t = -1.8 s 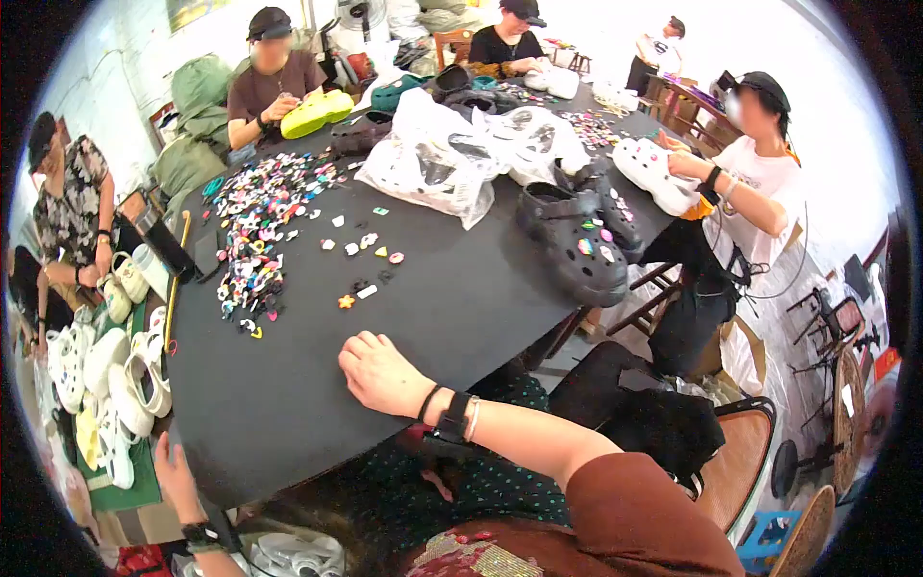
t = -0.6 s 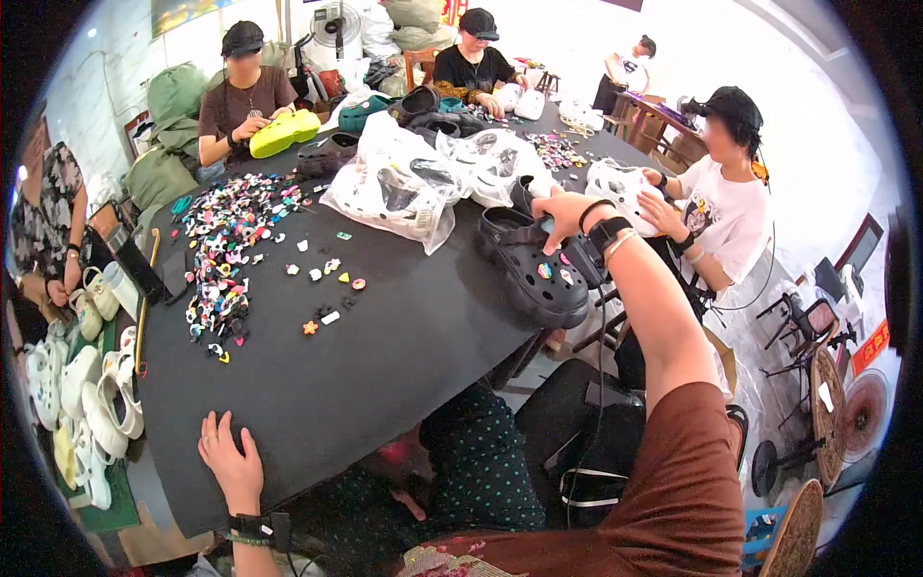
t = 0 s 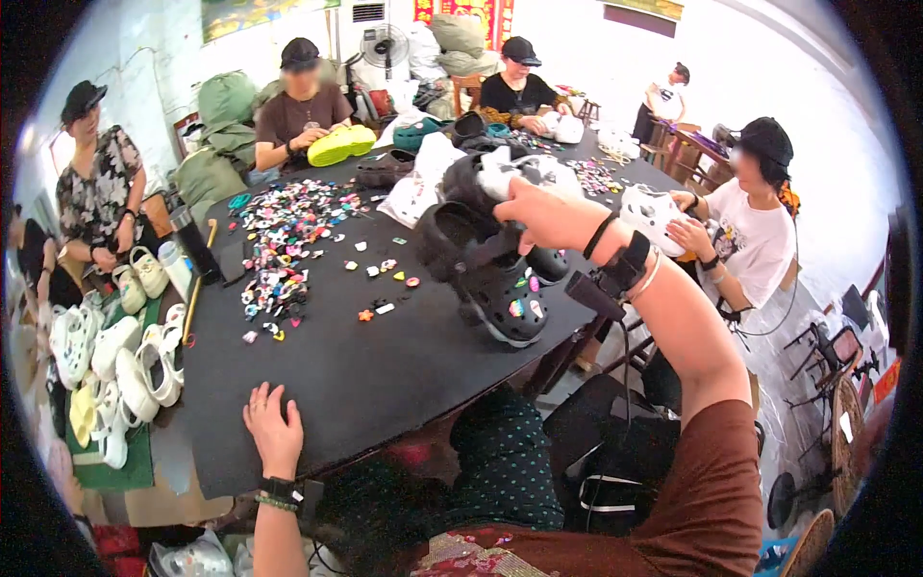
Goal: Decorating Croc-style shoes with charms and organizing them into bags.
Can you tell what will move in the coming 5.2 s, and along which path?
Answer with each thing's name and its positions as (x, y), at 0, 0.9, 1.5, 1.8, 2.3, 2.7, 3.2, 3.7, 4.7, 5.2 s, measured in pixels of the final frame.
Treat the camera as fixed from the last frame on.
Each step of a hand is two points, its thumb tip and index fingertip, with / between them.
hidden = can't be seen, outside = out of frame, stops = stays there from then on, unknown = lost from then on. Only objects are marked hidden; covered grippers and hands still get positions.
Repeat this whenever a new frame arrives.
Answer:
pair of black clogs: (498, 248) (268, 426) (302, 390) (304, 387) (295, 391) (280, 388) (269, 366) (259, 347) (236, 336) (230, 346)
left hand: (286, 405)/(274, 388) (238, 413)/(223, 391) (251, 378)/(224, 370) (250, 391)/(227, 370) (257, 382)/(240, 368) (250, 370)/(252, 358) (270, 378)/(238, 352) (271, 370)/(228, 354) (268, 367)/(235, 353) (269, 364)/(238, 352)
right hand: (527, 247)/(508, 221) (280, 407)/(248, 413) outside (636, 566)/(695, 537) (636, 546)/(710, 486) (698, 515)/(763, 448) (697, 515)/(757, 481) (496, 514)/(466, 526) (402, 275)/(402, 264) (417, 262)/(418, 260)

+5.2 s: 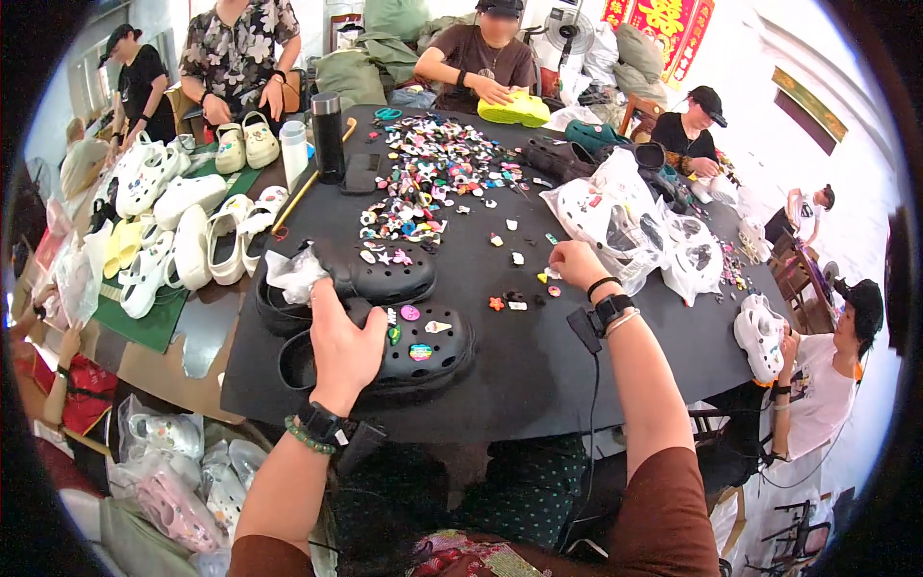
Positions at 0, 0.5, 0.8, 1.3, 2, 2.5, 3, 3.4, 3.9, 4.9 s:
left hand: (371, 310)/(339, 281) (373, 314)/(341, 284) (373, 313)/(340, 282) (380, 310)/(356, 284) (383, 307)/(361, 295) stops
right hand: (553, 267)/(554, 265) (437, 252)/(427, 233) (448, 268)/(451, 251) (493, 273)/(493, 267) (420, 268)/(420, 257) (415, 275)/(413, 261) (414, 280)/(404, 258) (415, 281)/(391, 223) (407, 281)/(401, 238) (421, 280)/(411, 232)

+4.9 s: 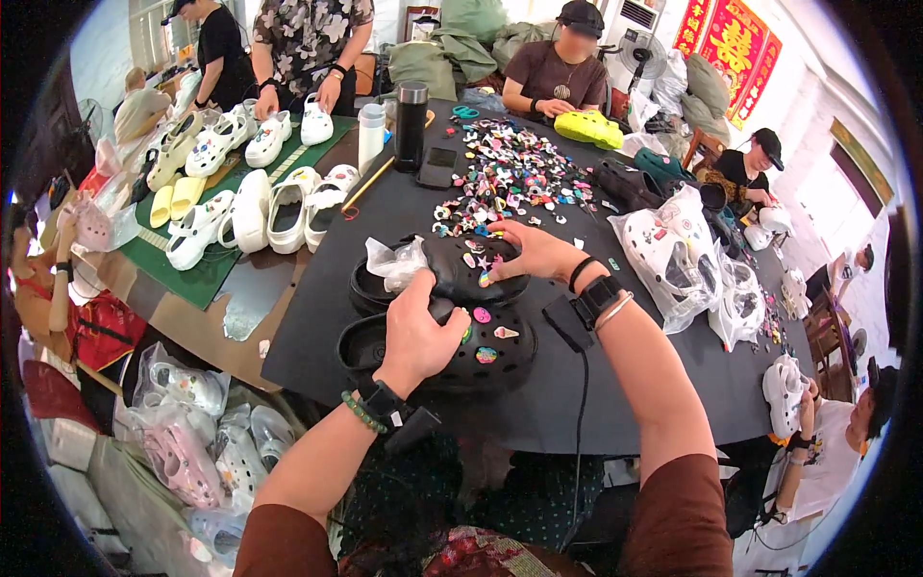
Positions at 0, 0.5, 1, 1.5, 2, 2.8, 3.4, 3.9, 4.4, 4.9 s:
left hand: (459, 308)/(436, 293) (459, 313)/(437, 297) (458, 308)/(438, 292) (452, 300)/(431, 281) (451, 299)/(431, 281) (445, 294)/(426, 268) (451, 305)/(431, 277) (454, 313)/(435, 283) stops
right hand: (492, 282)/(486, 232) (480, 290)/(483, 237) (484, 285)/(482, 238) (504, 301)/(514, 274) (497, 355)/(520, 317) unknown

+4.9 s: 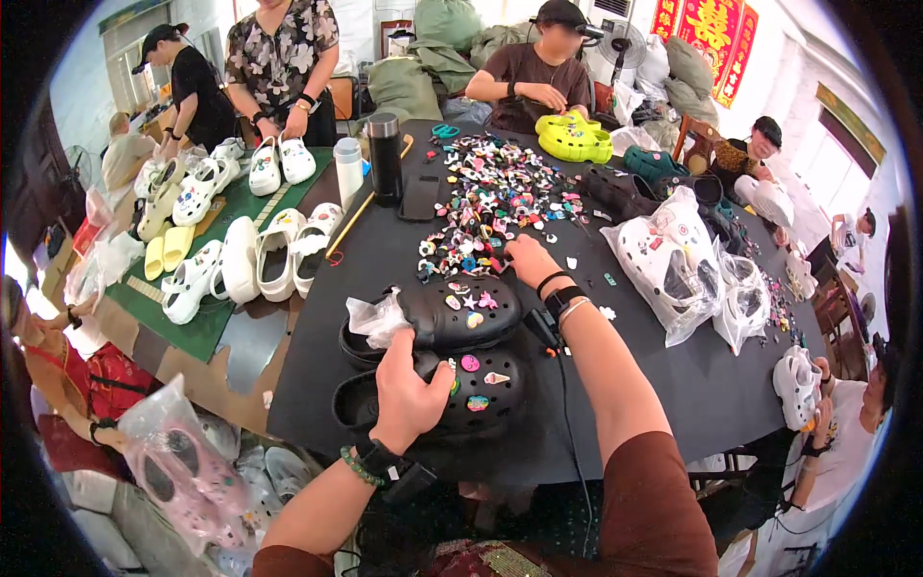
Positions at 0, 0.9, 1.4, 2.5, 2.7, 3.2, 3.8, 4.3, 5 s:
red and orange charm: hidden (488, 360) (474, 376) (472, 378) (473, 377) (472, 380) (473, 379) stops
right hand: (511, 261)/(507, 255) (496, 362)/(487, 351) (478, 372)/(473, 365) (470, 366)/(469, 347) (476, 372)/(474, 362) (478, 372)/(470, 369) (478, 371)/(469, 340) (492, 381)/(491, 371) (483, 377)/(476, 365)

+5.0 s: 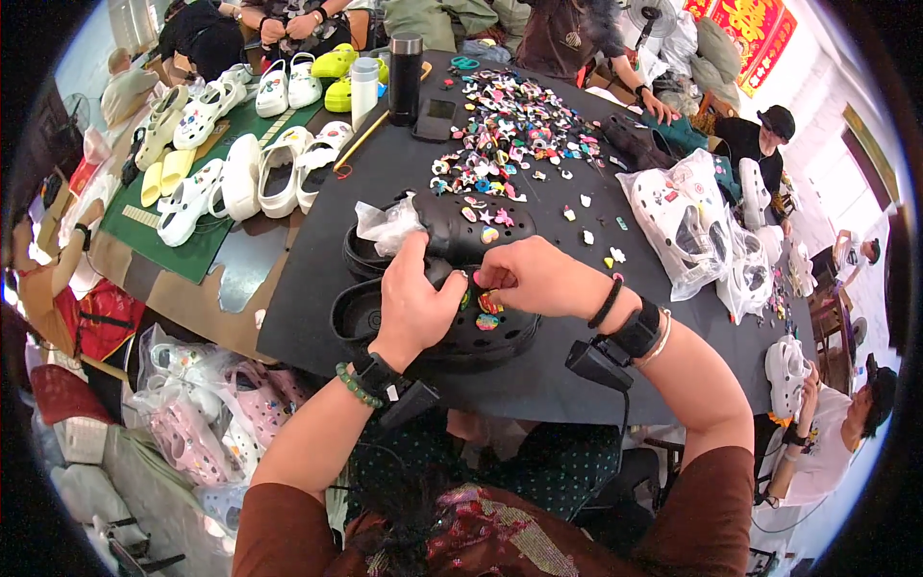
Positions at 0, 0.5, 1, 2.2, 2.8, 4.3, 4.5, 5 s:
pair of black clogs: (440, 274) (442, 273) hidden (437, 272) (442, 274) (270, 142) (278, 98) (261, 131)
right hand: (494, 299)/(488, 286) (492, 293)/(489, 259) (490, 304)/(497, 265) (494, 303)/(489, 280) (557, 297)/(562, 278) (551, 325)/(548, 301) (552, 328)/(550, 305) (557, 320)/(553, 297)

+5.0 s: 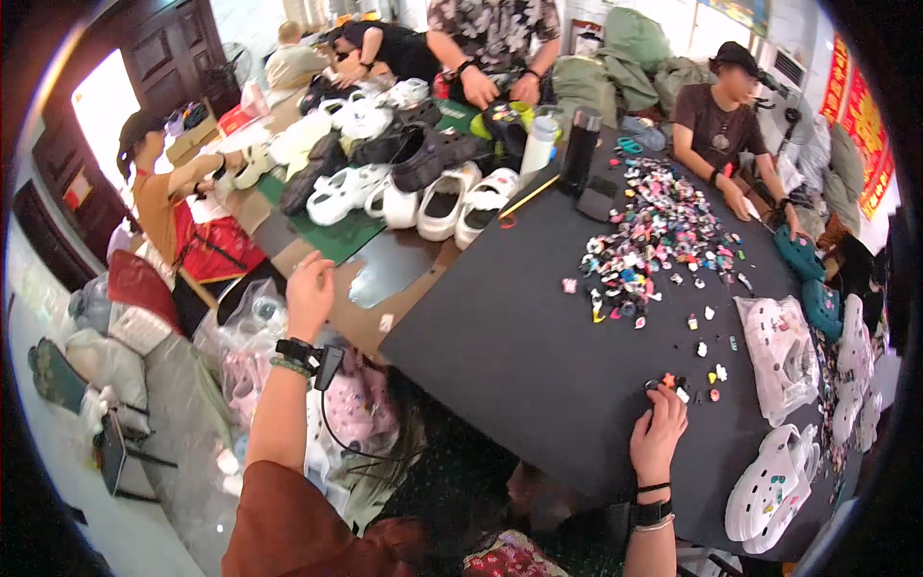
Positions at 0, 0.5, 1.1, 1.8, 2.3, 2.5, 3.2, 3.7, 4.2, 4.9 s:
bagged pair of pink clogs: (245, 387) (245, 387) (245, 387) (255, 375) hidden hidden hidden (557, 347) (572, 346) (606, 346)
bagged pair of blue clogs: (258, 462) (258, 462) (258, 462) (258, 462) (258, 462) (258, 462) (258, 462) (258, 462) (258, 462) (302, 458)
left hand: (328, 270)/(328, 265) (246, 385)/(244, 377) (344, 418)/(321, 400) (284, 376)/(246, 361) (255, 343)/(251, 334) (278, 317)/(274, 308) unknown
right hand: (650, 417)/(655, 394) (652, 407)/(655, 383) (665, 406)/(667, 384) (665, 411)/(667, 388) (638, 413)/(646, 390) (633, 415)/(644, 392) (620, 398)/(634, 377) (633, 407)/(640, 388) (653, 407)/(670, 382) (675, 411)/(692, 388)

